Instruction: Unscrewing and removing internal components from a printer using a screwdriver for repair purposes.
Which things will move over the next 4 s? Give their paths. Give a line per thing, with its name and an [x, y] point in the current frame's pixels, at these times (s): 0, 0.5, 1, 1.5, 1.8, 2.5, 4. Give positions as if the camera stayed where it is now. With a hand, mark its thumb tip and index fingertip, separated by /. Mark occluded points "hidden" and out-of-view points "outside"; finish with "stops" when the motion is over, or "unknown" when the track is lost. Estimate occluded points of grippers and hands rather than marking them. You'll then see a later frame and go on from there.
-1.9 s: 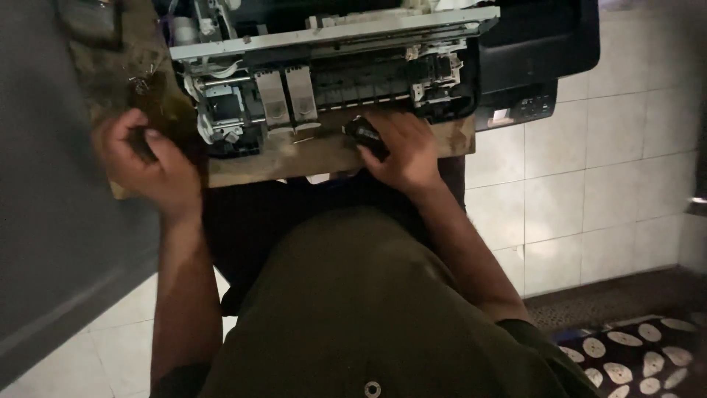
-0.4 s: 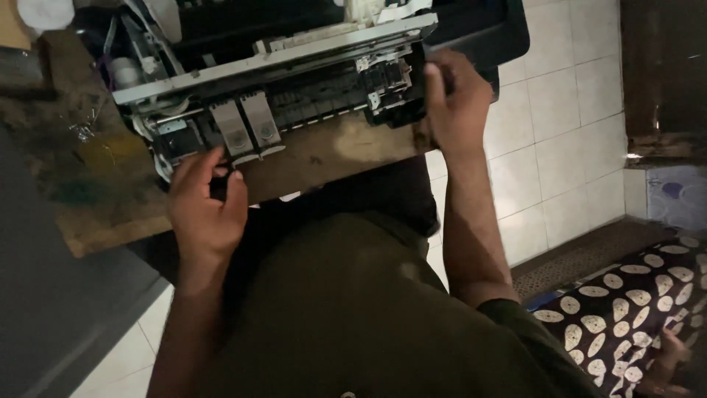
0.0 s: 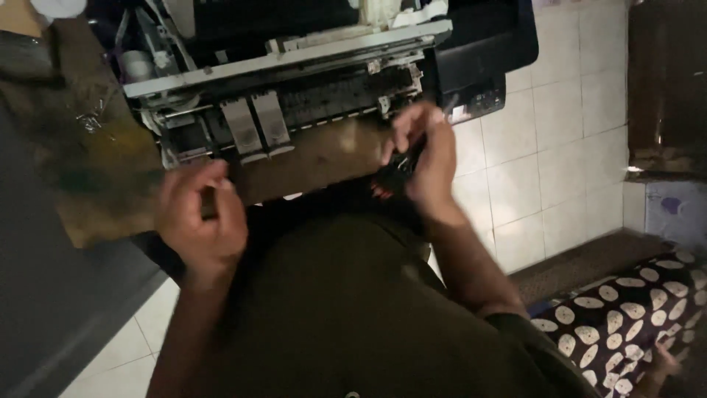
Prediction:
black-handled screwdriver: [407, 161] [342, 163] [320, 149] stops
left hand: [227, 178]/[227, 160] [318, 183]/[316, 149] [301, 170]/[293, 149] [295, 171]/[284, 151] [293, 173]/[282, 151] [294, 175]/[280, 152] [294, 178]/[279, 152]
right hand: [429, 110]/[392, 118] [385, 137]/[370, 138] [421, 89]/[425, 83] [434, 42]/[436, 38] [433, 40]/[432, 35] [423, 39]/[423, 45] [426, 38]/[429, 41]

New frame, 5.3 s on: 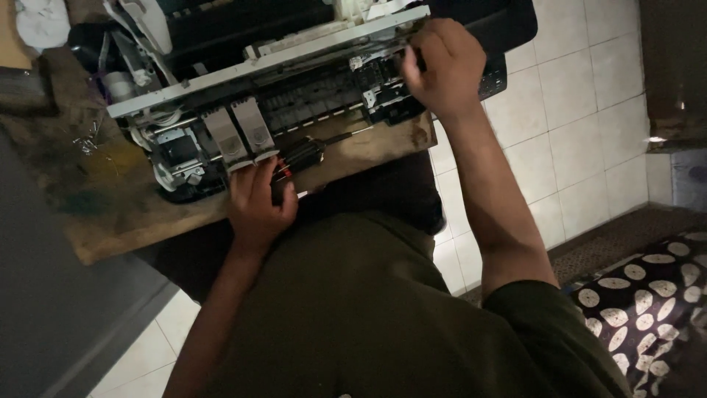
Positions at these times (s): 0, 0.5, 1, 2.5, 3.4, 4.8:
black-handled screwdriver: [313, 150] [311, 148] [308, 149] [429, 167] [385, 75] [394, 62]
print carriage with two grey cartridge covers: [240, 132] [240, 132] [240, 132] [240, 132] [248, 130] [322, 106]
left hand: [288, 182]/[274, 158] [291, 178]/[280, 155] [288, 176]/[276, 153] [236, 167]/[216, 157] [252, 156]/[245, 151] [325, 141]/[295, 125]
right hand: [411, 46]/[415, 46] [400, 125]/[397, 118] [385, 146]/[384, 141] [416, 178]/[414, 162] [366, 94]/[374, 88] [377, 82]/[383, 74]

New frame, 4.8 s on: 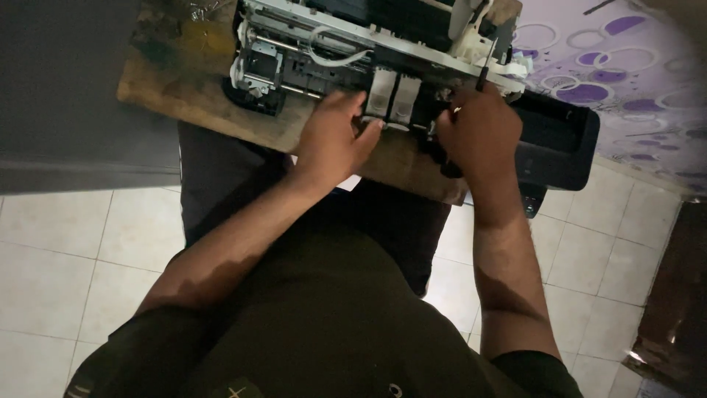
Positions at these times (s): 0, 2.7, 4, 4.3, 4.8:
black-handled screwdriver: [470, 105] [347, 168] [354, 154] stops
print carriage with two grey cartridge covers: [393, 96] [409, 101] stops
left hand: [378, 122]/[363, 96] [328, 34]/[340, 29] [354, 44]/[346, 29] [347, 41]/[343, 27] [353, 53]/[349, 18]
right hand: [446, 112]/[454, 110] [334, 188]/[358, 120] [338, 170]/[348, 117] stops

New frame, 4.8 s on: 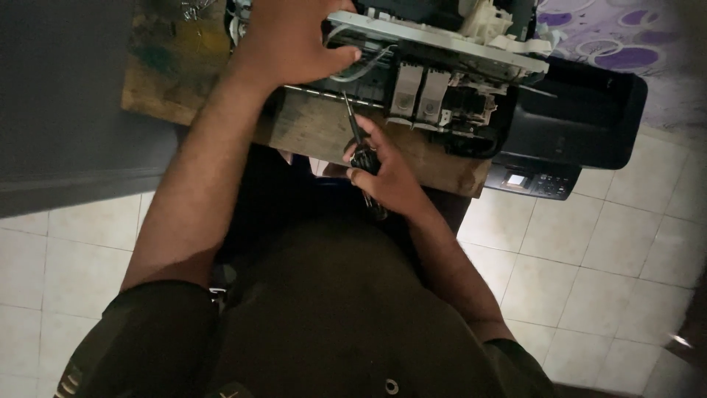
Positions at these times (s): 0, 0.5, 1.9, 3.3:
black-handled screwdriver: [363, 155] [393, 177] [511, 171] [502, 162]
left hand: [355, 48]/[349, 10] outside [215, 73]/[227, 62] [217, 79]/[227, 89]
right hand: [348, 173]/[354, 117] [381, 205]/[385, 163] [495, 174]/[515, 163] [476, 157]/[508, 150]

